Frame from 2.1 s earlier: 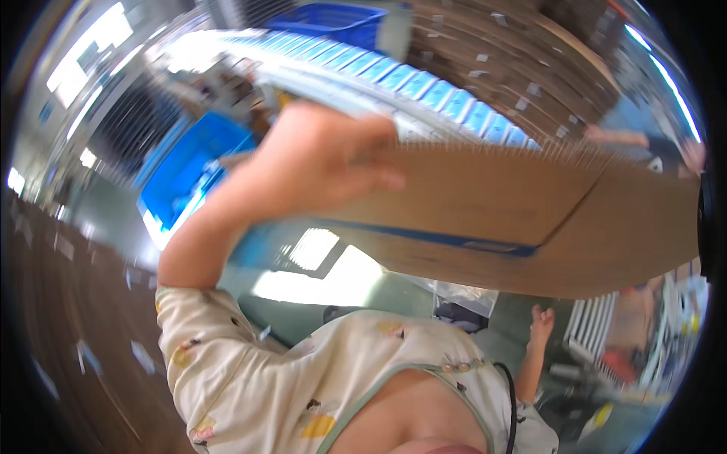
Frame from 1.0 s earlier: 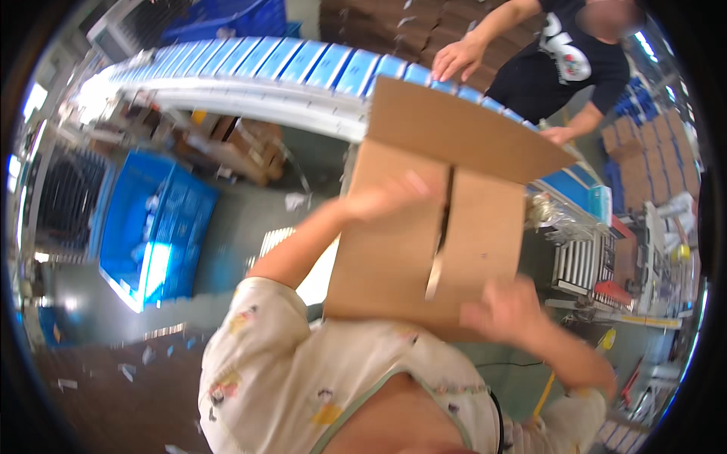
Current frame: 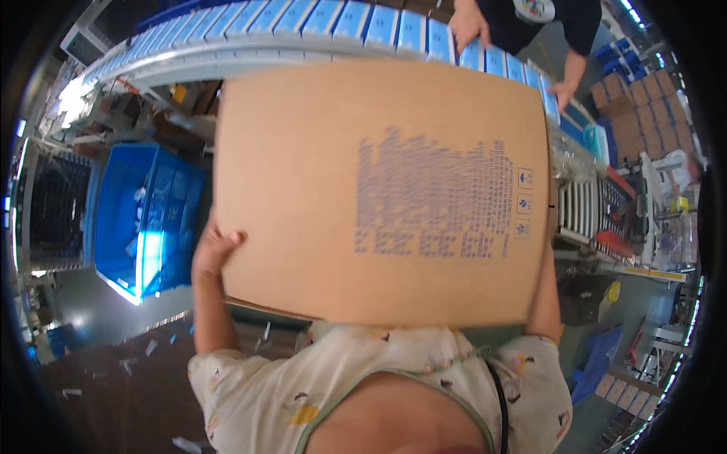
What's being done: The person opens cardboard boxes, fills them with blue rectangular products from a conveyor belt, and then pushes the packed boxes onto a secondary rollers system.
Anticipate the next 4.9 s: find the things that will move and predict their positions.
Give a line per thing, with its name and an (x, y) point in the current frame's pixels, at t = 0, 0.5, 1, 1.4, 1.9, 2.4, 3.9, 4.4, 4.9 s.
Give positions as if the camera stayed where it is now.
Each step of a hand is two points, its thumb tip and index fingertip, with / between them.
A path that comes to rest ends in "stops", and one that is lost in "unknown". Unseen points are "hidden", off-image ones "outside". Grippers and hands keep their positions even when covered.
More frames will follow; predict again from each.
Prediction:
brown cardboard box: (384, 195) (403, 191) (384, 171) (382, 192) stops
double row of blue tissue packs: hidden hidden (445, 22) (445, 22) (498, 53) (511, 73) (529, 68) (398, 205) (374, 223)
left hand: (242, 233)/(235, 200) (350, 269)/(382, 253) (260, 150)/(267, 156) outside (431, 15)/(425, 36) (458, 27)/(471, 50) (464, 17)/(469, 30) (324, 208)/(323, 216) (361, 198)/(352, 185)
right hand: (532, 193)/(508, 185) (499, 227)/(480, 228) (512, 215)/(507, 221) (568, 95)/(558, 105) (554, 82)/(538, 81) (565, 120)/(553, 118) (601, 122)/(587, 115) (465, 211)/(454, 212) (394, 215)/(397, 206)

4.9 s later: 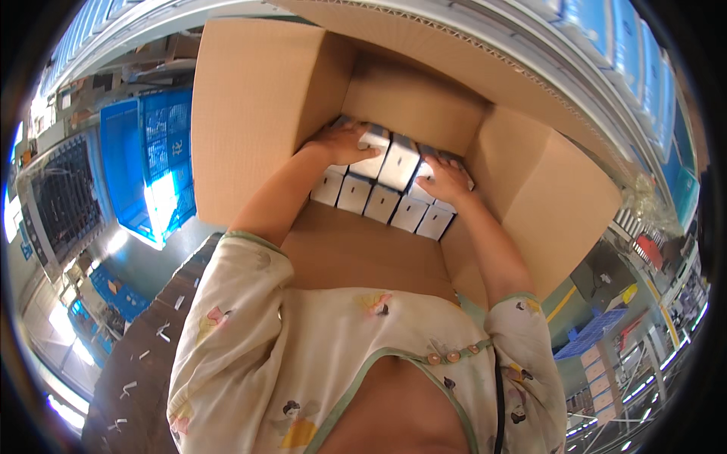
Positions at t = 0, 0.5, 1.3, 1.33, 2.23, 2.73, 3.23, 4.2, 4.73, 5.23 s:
single blue tissue pack: hidden hidden (638, 123) (493, 144) (329, 159) stops
row of five blue tissue packs: hidden hidden hidden hidden outside hidden (403, 137) stops
row of five blue tissue packs: hidden hidden hidden hidden hidden hidden hidden outside (502, 163) (420, 96)
left hand: (372, 154)/(364, 125) (354, 151)/(360, 134) (221, 176)/(208, 136) (222, 175)/(209, 135) outside unknown
right hand: (418, 172)/(425, 154) (385, 163)/(375, 131) (619, 196)/(632, 128) (548, 178)/(555, 118) (603, 43)/(630, 37) unknown

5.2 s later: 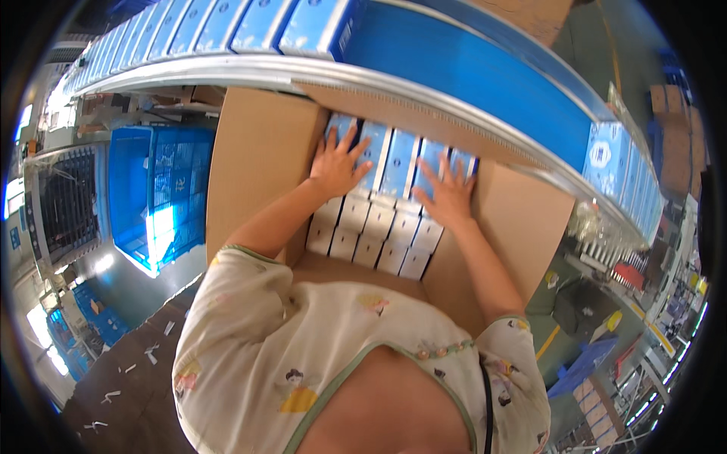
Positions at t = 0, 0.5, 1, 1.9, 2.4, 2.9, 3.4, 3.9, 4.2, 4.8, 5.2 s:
row of five blue tissue packs: hidden (288, 15) (382, 21) (367, 268) stops
row of five blue tissue packs: hidden hidden hidden hidden (221, 25) (251, 11) (231, 212) (381, 232) (373, 239) stops
row of five blue tissue packs: hidden hidden hidden hidden hidden hidden hidden hidden (135, 44) (266, 13) (276, 81)
left hand: (369, 160)/(370, 132) (367, 187)/(373, 167) (289, 7)/outside (358, 247)/(349, 237) (140, 46)/(137, 52) (234, 11)/(210, 14) (148, 167)/(172, 72) (364, 200)/(354, 201) (168, 36)/(179, 29) (206, 17)/(199, 12) (212, 70)/(198, 23)
right hand: (414, 191)/(427, 162) (416, 210)/(420, 185) (469, 55)/(491, 40) (387, 250)/(390, 244) (381, 148)/(378, 113) (395, 19)/(421, 23) (462, 228)/(533, 178) (413, 212)/(428, 216) (411, 215)/(418, 211) (368, 17)/outside (499, 75)/(564, 52)

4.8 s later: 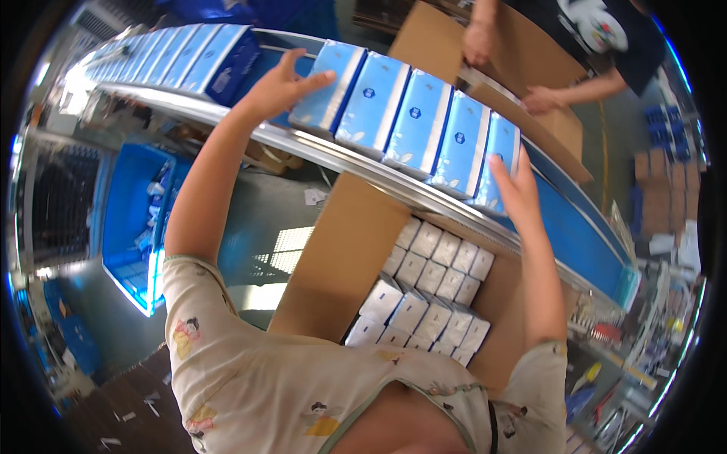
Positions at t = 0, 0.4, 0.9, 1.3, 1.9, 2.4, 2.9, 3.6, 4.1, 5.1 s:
row of five blue tissue packs: (417, 123) (525, 269) (436, 281) (449, 294) (449, 294) (449, 294) (449, 294) (449, 294) (449, 294) hidden
row of five blue tissue packs: hidden hidden hidden (191, 70) (296, 78) (412, 107) (478, 301) (477, 273) (482, 284) hidden
left hand: (334, 83)/(303, 62) (444, 214)/(397, 126) (430, 238)/(405, 239) (327, 130)/(325, 107) (237, 53)/(215, 53) (340, 76)/(304, 43) (435, 286)/(406, 231) (446, 246)/(442, 227) (472, 266)/(499, 236) (384, 347)/(394, 318)
right hand: (491, 159)/(507, 139) (579, 251)/(606, 226) (467, 257)/(473, 259) (456, 277)/(461, 260) (479, 218)/(491, 186) (484, 149)/(505, 136) (502, 309)/(526, 294) (496, 281)/(510, 260) (460, 343)/(477, 330) (423, 338)/(446, 321)

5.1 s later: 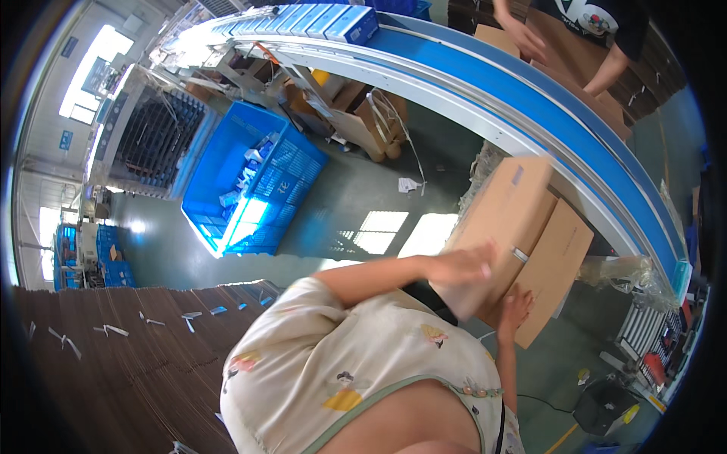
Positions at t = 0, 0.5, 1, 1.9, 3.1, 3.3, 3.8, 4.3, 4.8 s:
brown cardboard box: (517, 250) (510, 261) (501, 288) (514, 307) (633, 338) (651, 315) (660, 311) (677, 318) hidden
left hand: (480, 262)/(486, 248) (472, 255)/(463, 249) (522, 233)/(520, 217) (564, 246)/(550, 237) (668, 296)/(659, 294) (667, 288)/(659, 287) (671, 293)/(669, 279) (685, 305)/(687, 296) unknown
right hand: (501, 298)/(523, 287) (492, 297)/(519, 287) (508, 336)/(523, 317) (521, 371)/(517, 357) (643, 364)/(639, 357) (671, 328)/(664, 324) (673, 325)/(679, 315) (673, 313)/(680, 304) (666, 331)/(670, 320)

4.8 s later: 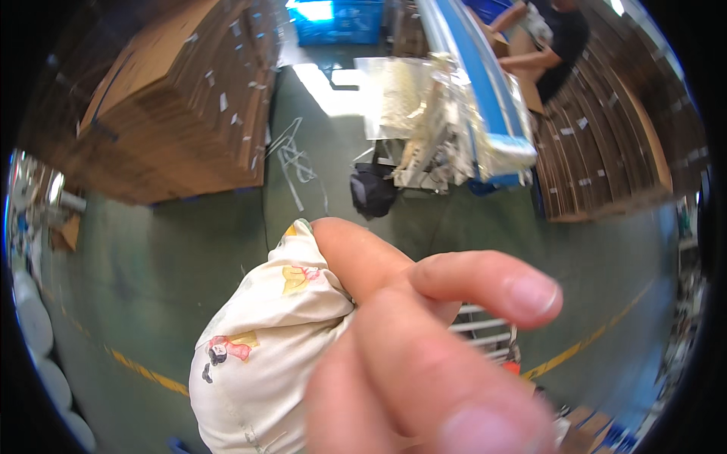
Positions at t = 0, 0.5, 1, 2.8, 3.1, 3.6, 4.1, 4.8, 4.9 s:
brown cardboard box: hidden hidden (118, 44) outside outside outside outside outside (399, 2)
left hand: (447, 412)/outside (121, 144)/(84, 144) (151, 55)/(126, 48) outside outside outside outside (404, 4)/(412, 15) outside/(419, 2)
right hand: (478, 366)/(494, 361) (343, 158)/(346, 146) (206, 31)/(185, 28) (490, 76)/(494, 77) (393, 78)/(390, 81) outside outside outside/(374, 8) (392, 16)/(394, 26)

